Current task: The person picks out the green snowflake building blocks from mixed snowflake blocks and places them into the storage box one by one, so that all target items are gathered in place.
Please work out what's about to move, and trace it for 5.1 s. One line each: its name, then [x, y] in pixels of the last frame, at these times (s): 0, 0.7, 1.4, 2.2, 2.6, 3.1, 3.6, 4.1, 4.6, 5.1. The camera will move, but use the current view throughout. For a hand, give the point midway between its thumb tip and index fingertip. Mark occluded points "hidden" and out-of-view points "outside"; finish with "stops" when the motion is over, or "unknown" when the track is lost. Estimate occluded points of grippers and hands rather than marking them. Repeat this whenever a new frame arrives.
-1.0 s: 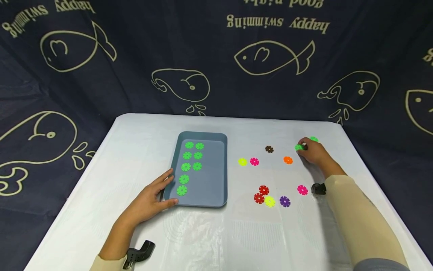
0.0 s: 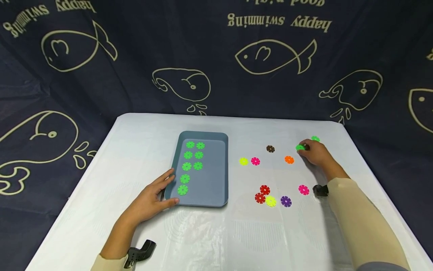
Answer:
green snowflake block: [300, 148] [293, 143] [272, 148] [247, 156] [231, 162] [214, 168] [202, 174] [197, 177] stops
right hand: [301, 149] [294, 143] [272, 149] [246, 159] [230, 165] [213, 172] [200, 177] [194, 180] stops

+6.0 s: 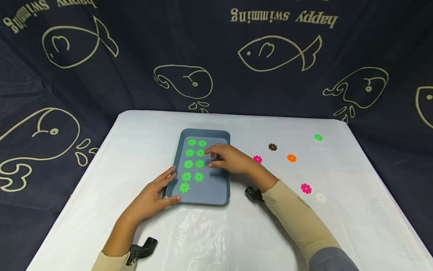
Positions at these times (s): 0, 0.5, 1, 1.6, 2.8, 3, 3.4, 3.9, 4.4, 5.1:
green snowflake block: [319, 137] [319, 137] [319, 137] hidden [317, 138] [317, 141] [316, 143] [314, 144] [312, 143] [304, 141]
right hand: [207, 161] [233, 150] [270, 145] [306, 142] [317, 140] [317, 141] [318, 141] [317, 144] [314, 144] [304, 141]

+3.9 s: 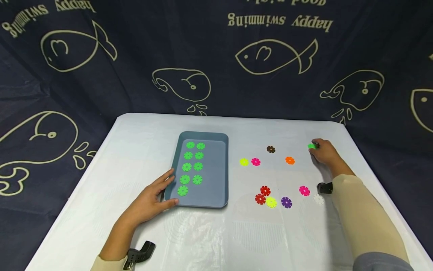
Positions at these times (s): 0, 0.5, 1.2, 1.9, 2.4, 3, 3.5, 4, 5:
green snowflake block: [312, 146] [310, 145] [302, 143] [289, 142] [275, 142] [251, 146] [232, 153] [215, 165] [197, 188]
right hand: [315, 146] [312, 146] [302, 143] [289, 143] [274, 144] [251, 149] [231, 157] [214, 170] [195, 193]

